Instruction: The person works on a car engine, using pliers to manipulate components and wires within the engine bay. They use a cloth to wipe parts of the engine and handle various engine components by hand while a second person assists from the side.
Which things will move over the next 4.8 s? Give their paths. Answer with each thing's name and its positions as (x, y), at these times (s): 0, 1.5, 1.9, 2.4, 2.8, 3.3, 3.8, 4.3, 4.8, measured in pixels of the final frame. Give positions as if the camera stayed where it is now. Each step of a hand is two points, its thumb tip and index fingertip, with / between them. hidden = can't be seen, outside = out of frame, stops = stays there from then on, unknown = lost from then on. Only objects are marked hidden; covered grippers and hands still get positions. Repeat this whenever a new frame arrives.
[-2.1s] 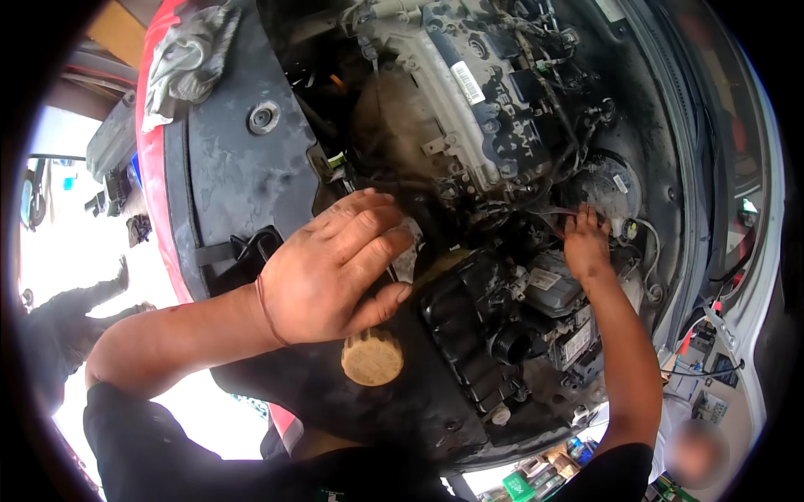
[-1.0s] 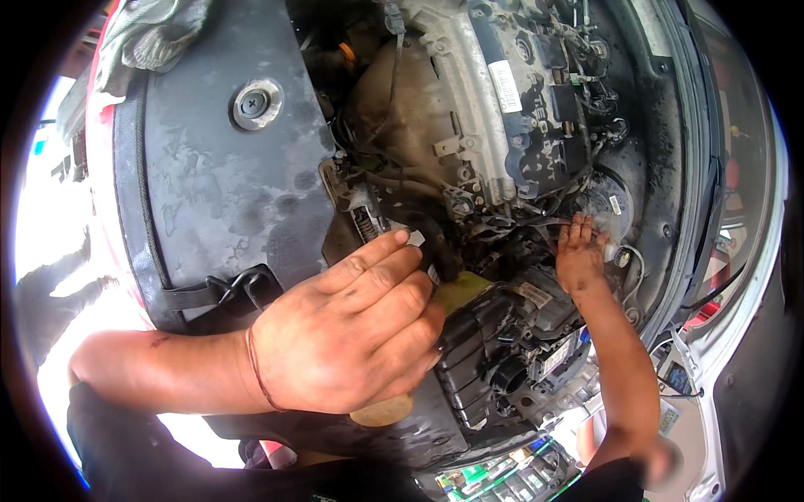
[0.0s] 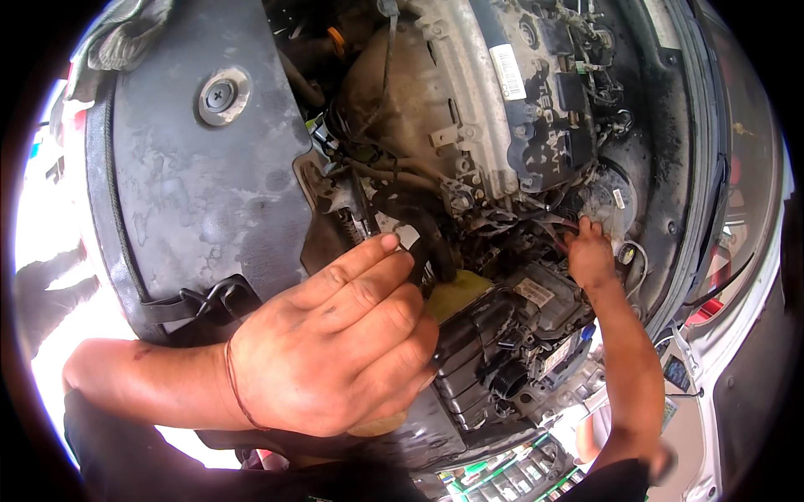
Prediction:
red-handled pliers: (553, 226) (570, 237) (587, 283) (565, 233) (551, 214) hidden hidden hidden hidden
left hand: (416, 368)/(422, 323) (409, 381)/(407, 333) (393, 342)/(398, 305) (576, 271)/(595, 229) (554, 214)/(548, 194) (530, 203)/(518, 190) (521, 216)/(518, 202) (528, 221)/(531, 208) (514, 262)/(530, 212)
right hand: (574, 248)/(570, 241) (597, 256)/(595, 247) (578, 307)/(561, 279) (558, 249)/(561, 249) (503, 224)/(493, 220) (494, 223)/(479, 228) (497, 219)/(479, 218) (499, 217)/(485, 220) (511, 218)/(491, 215)

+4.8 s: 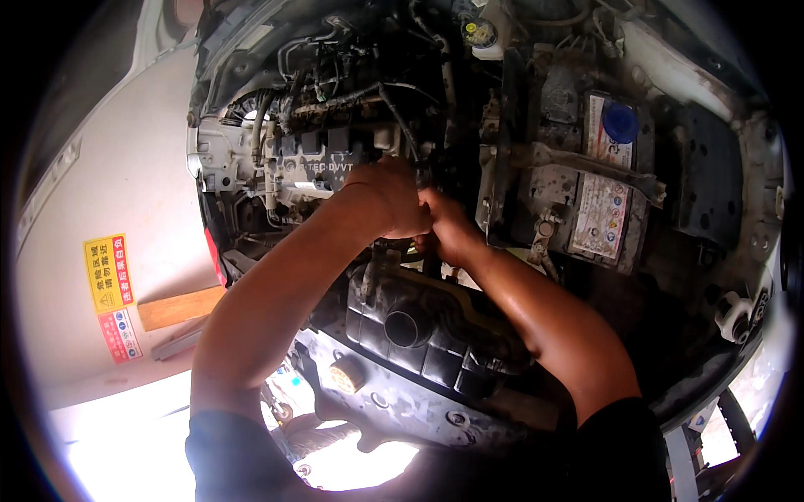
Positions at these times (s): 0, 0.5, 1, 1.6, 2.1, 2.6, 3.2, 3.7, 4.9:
red-handled pliers: hidden hidden hidden hidden hidden (329, 188) (289, 238) (286, 249) (268, 250)
left hand: (412, 224)/(391, 187) (392, 210)/(387, 170) (385, 213)/(391, 170) (379, 215)/(392, 168) (390, 216)/(385, 194) (309, 252)/(311, 235) (307, 287)/(301, 281) (309, 287)/(301, 280) (287, 286)/(291, 283)
right hand: (418, 189)/(405, 208) (418, 186)/(401, 211) (431, 192)/(423, 214) (429, 196)/(422, 216) (425, 203)/(420, 219) (427, 258)/(430, 250) (471, 147)/(485, 147) (476, 124)/(483, 138) (367, 105)/(383, 99)

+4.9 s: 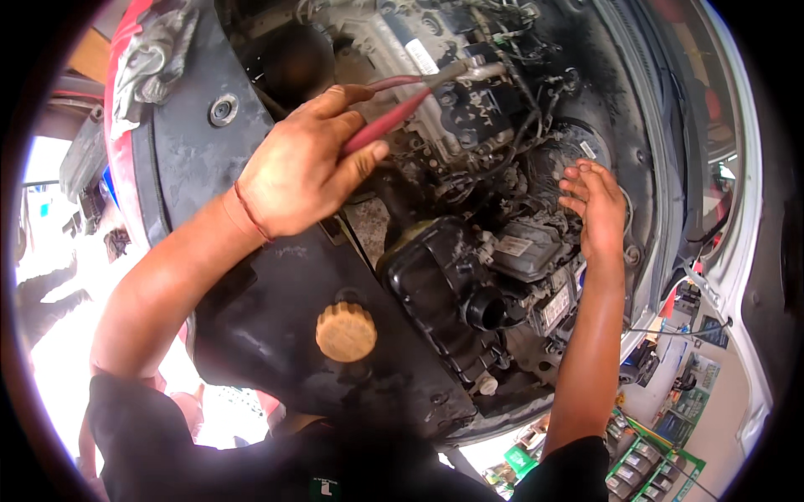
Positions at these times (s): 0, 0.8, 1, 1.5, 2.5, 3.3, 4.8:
red-handled pliers: (425, 88) (570, 210) (597, 160) (554, 176) (477, 131) (488, 147) (452, 136)
left hand: (382, 151)/(354, 138) (560, 261)/(555, 232) (599, 193)/(582, 168) (518, 182)/(522, 159) (463, 176)/(474, 149) (467, 185)/(467, 177) (457, 180)/(456, 167)
right hand: (583, 167)/(574, 163) (590, 187)/(568, 179) (603, 133)/(592, 140) (605, 285)/(583, 264) (583, 337)/(579, 331) (574, 344)/(572, 336) (557, 354)/(558, 343)

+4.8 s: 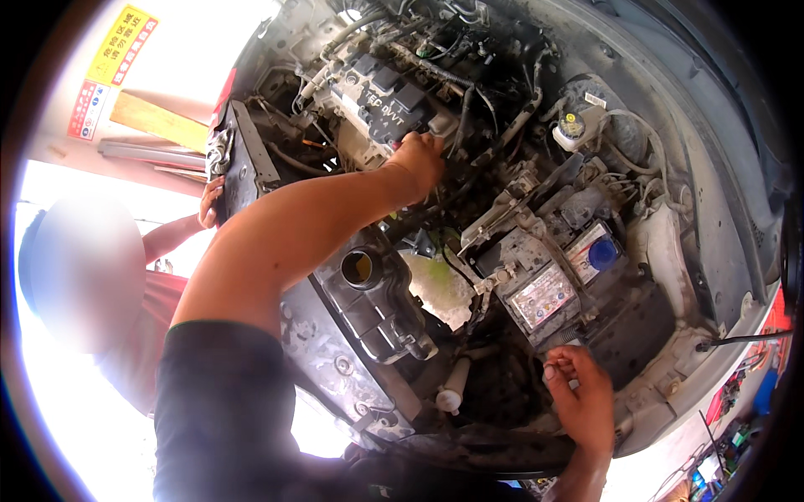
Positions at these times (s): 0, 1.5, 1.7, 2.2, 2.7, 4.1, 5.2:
red-handled pliers: (397, 146) hidden hidden (436, 197) (468, 178) (507, 147) (529, 134)
left hand: (419, 180)/(421, 170) (411, 181)/(428, 173) (410, 179)/(425, 171) (434, 189)/(430, 172) (434, 182)/(406, 194) (439, 350)/(446, 295) (429, 338)/(426, 281)
right hand: (549, 369)/(556, 353) (532, 384)/(542, 362) (530, 385)/(540, 362) (536, 380)/(544, 361) (591, 272)/(596, 220) (533, 133)/(530, 134) (564, 117)/(561, 117)

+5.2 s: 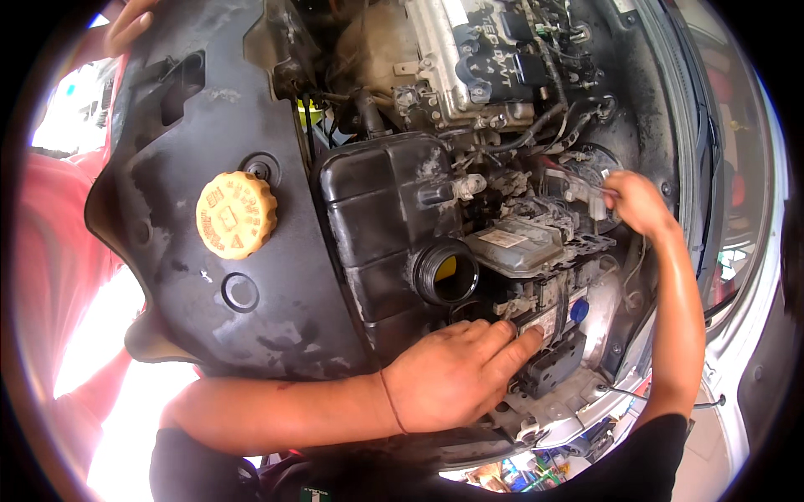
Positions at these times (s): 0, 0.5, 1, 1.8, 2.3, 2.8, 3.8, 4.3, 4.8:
red-handled pliers: (572, 178) (602, 352) (551, 180) (517, 151) (519, 157) (527, 167) (562, 189) (519, 168) (508, 164)
left hand: (494, 372)/(533, 324) (523, 390)/(522, 357) (503, 396)/(533, 358) (495, 398)/(533, 358) (495, 396)/(532, 355) (496, 395)/(533, 356) (496, 393)/(531, 357) (501, 388)/(517, 372) (496, 397)/(524, 367)
right hand: (612, 198)/(608, 193) (564, 400)/(563, 395) (589, 206)/(573, 192) (561, 163)/(555, 161) (566, 166)/(539, 165) (564, 180)/(536, 175) (532, 223)/(535, 183) (549, 197)/(549, 190) (562, 178)/(562, 185)

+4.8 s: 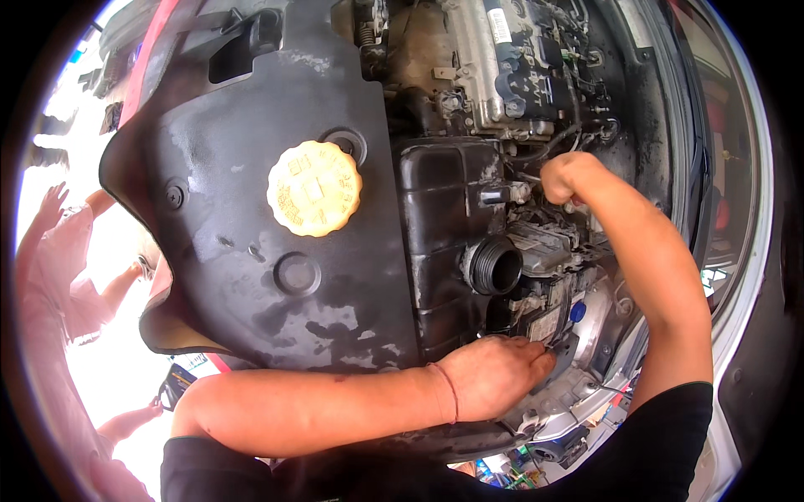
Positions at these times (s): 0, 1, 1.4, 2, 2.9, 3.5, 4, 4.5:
right hand: (577, 197)/(576, 203) (584, 206)/(581, 200) (579, 198)/(576, 195) (566, 197)/(559, 187) (559, 204)/(550, 191) (560, 201)/(547, 181) (563, 191)/(558, 190) (562, 191)/(555, 184)

